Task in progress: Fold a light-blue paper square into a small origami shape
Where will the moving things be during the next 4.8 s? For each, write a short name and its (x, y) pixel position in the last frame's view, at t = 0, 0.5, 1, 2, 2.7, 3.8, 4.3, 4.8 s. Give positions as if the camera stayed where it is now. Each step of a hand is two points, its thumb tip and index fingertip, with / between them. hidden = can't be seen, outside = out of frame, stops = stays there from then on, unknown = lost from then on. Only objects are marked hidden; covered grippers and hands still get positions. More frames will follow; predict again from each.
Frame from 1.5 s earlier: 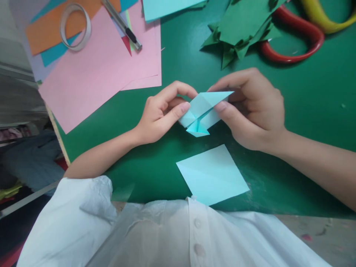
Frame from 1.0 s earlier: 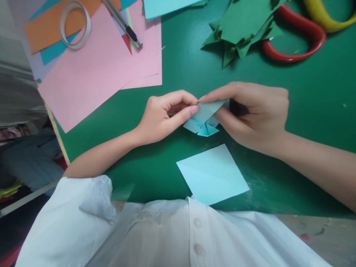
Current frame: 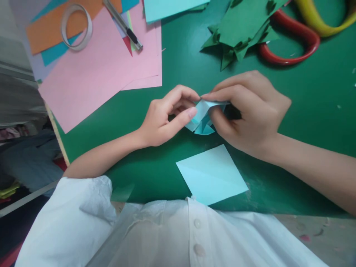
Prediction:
folded light-blue origami piece: (202, 117) (207, 118) (207, 120) (208, 121) stops
left hand: (200, 110)/(200, 103) (194, 121)/(194, 122) (189, 125)/(199, 120) (190, 122)/(193, 122) (192, 126)/(193, 125) (193, 125)/(200, 119) (190, 126)/(203, 119) (194, 125)/(209, 113)
right hand: (215, 103)/(204, 103) (210, 102)/(200, 103) (207, 106)/(200, 105) (202, 113)/(203, 110) (204, 120)/(203, 110) (219, 112)/(203, 108) (228, 101)/(205, 104) (226, 98)/(205, 101)

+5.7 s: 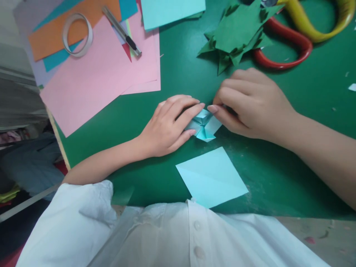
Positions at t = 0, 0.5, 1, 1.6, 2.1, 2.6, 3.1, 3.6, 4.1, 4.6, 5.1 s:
folded light-blue origami piece: (204, 124) (198, 135) (197, 116) (193, 113) (195, 123) (196, 125) (191, 129) (191, 131) stops
left hand: (197, 131)/(204, 106) (196, 124)/(194, 128) (186, 105)/(171, 124) (190, 115)/(186, 114) (196, 123)/(189, 121) (193, 122)/(193, 121) (188, 115)/(195, 114) (187, 119)/(198, 120) (188, 119)/(196, 120) (187, 117)/(193, 119) (187, 119)/(198, 118)
right hand: (205, 110)/(218, 108) (210, 132)/(216, 131) (207, 111)/(204, 105) (198, 121)/(209, 127) (205, 113)/(222, 125) (205, 113)/(216, 124) (196, 123)/(214, 128) (197, 124)/(212, 132) (198, 121)/(212, 131) (197, 121)/(210, 130) (197, 120)/(208, 128)

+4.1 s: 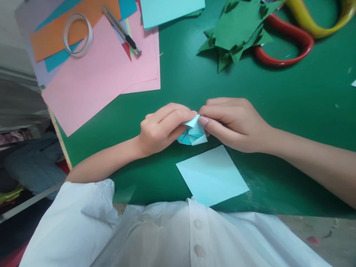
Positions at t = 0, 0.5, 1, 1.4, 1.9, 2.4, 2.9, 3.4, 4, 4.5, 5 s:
folded light-blue origami piece: (192, 131) (193, 130) (194, 130) (196, 126) (192, 124) (193, 126) (193, 125) (191, 125) (192, 133) (195, 134) (191, 123)
left hand: (188, 118)/(196, 118) (187, 116)/(194, 117) (187, 117)/(198, 116) (191, 125)/(207, 113) (197, 114)/(194, 112) (199, 119)/(190, 124) (197, 114)/(189, 124) (205, 127)/(187, 124) (208, 131)/(187, 130) (202, 122)/(187, 131) (196, 107)/(181, 122)
right hand: (198, 119)/(212, 130) (197, 120)/(211, 129) (197, 118)/(208, 127) (202, 113)/(209, 123) (200, 115)/(201, 121) (197, 120)/(205, 123) (196, 119)/(208, 124) (199, 117)/(208, 124) (198, 120)/(203, 126) (198, 119)/(206, 126) (196, 118)/(209, 123)

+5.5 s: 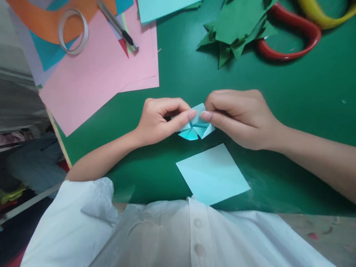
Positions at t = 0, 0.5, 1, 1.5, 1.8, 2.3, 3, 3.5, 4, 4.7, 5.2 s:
folded light-blue origami piece: (196, 122) (193, 125) (192, 121) (190, 115) (192, 118) (201, 121) (193, 97) (192, 101) (192, 108) (200, 126) (201, 126)
left hand: (203, 118)/(189, 123) (206, 132)/(181, 129) (202, 120)/(183, 125) (198, 113)/(184, 122) (195, 114)/(197, 98) (199, 120)/(209, 120) (193, 109)/(194, 90) (188, 108)/(193, 98) (191, 135)/(196, 105) (204, 169)/(206, 133) (205, 166)/(206, 129)
right hand: (200, 113)/(218, 120) (196, 117)/(205, 123) (199, 114)/(211, 122) (194, 120)/(209, 122) (194, 115)/(211, 121) (203, 104)/(211, 95) (205, 107)/(203, 103) (209, 102)/(207, 103) (208, 112)/(203, 109) (213, 124)/(213, 123) (209, 119)/(213, 118)

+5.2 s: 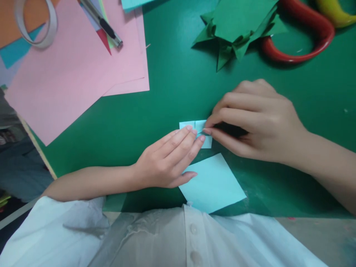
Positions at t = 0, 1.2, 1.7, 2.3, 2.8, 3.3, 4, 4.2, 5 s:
folded light-blue origami piece: (196, 134) (196, 135) (196, 134) (196, 134) (196, 134) (191, 133) (192, 126) stops
left hand: (201, 177)/(202, 137) (200, 166)/(199, 134) (199, 162)/(198, 133) (198, 163)/(198, 133) (197, 162)/(200, 133) (191, 145)/(196, 134) (185, 138)/(194, 135) (185, 137)/(192, 135) (185, 137)/(191, 134)
right hand: (205, 128)/(209, 127) (206, 122)/(210, 123) (203, 122)/(212, 119) (203, 126)/(209, 112) (207, 123)/(210, 114) (200, 133)/(211, 125) (200, 131)/(208, 120) (203, 127)/(210, 122) (207, 124)/(213, 126)

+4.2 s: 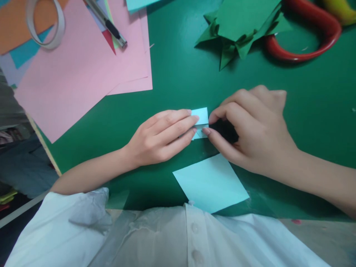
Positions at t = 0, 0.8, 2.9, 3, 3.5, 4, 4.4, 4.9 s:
left hand: (187, 136)/(194, 134) (187, 135)/(194, 133) (185, 137)/(200, 130) (186, 137)/(198, 129) (185, 138)/(203, 129) (184, 137)/(202, 130) (185, 137)/(201, 131) (186, 139)/(200, 133)
right hand: (205, 126)/(213, 122) (209, 123)/(215, 125) (207, 133)/(219, 136) (207, 133)/(220, 135) (207, 132)/(217, 133) (209, 130)/(217, 134) (210, 130)/(217, 136) (208, 133)/(209, 129)

